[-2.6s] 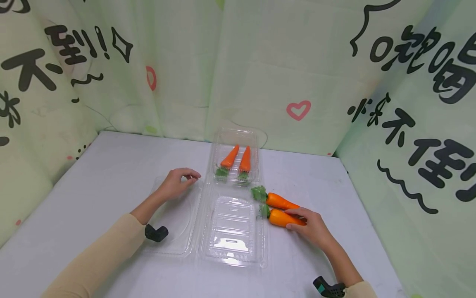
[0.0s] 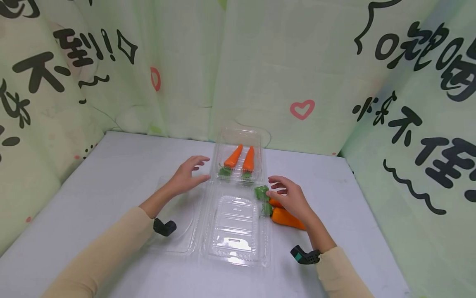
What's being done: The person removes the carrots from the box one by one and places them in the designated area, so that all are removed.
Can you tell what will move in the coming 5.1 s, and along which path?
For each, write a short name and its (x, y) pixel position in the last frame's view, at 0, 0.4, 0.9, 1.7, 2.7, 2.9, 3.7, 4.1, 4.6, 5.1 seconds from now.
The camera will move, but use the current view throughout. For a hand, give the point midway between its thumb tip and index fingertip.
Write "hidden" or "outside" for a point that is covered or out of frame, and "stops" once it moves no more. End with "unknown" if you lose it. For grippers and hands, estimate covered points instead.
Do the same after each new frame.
left hand: (217, 167) (220, 166) (222, 165) (227, 165) (231, 165) stops
right hand: (273, 184) (271, 182) (268, 178) (267, 174) (267, 173) (267, 173) (267, 174) (267, 176) stops

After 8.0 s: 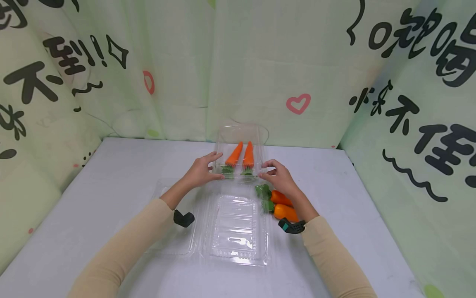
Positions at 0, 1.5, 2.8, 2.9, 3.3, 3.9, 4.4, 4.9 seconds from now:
clear plastic clamshell box: (239, 155) (239, 155) (233, 155) (232, 155) (231, 156) (229, 157) (227, 157) (224, 157)
left hand: (231, 164) (227, 159) (217, 156) (216, 156) (214, 155) (208, 155) (201, 152) (191, 150)

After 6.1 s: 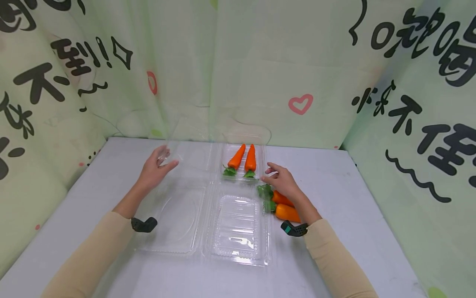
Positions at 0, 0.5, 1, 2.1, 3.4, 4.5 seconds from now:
left hand: (180, 153) (178, 157) (179, 159) (184, 164) (212, 164) (220, 170)
right hand: (269, 170) (269, 169) (269, 170) (270, 169) (269, 162) (257, 159)

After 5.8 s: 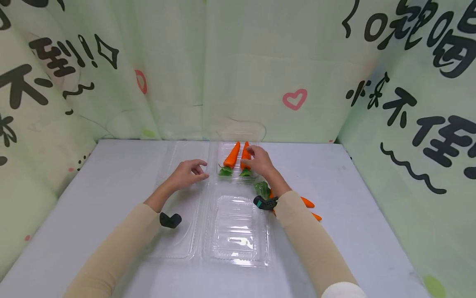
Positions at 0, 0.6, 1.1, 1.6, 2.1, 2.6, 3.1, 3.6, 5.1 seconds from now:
right hand: (250, 155) (246, 155) (246, 157) (243, 162) (244, 160) (243, 158) (244, 156) (247, 152) (257, 155)

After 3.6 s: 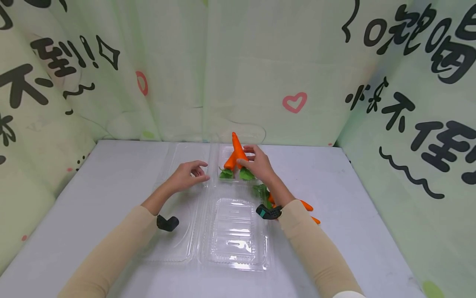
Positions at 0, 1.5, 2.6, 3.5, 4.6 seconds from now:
slender orange toy carrot: (240, 153) (247, 154) (252, 157) (260, 161) (272, 166)
right hand: (247, 154) (256, 157) (261, 160) (271, 164) (284, 168)

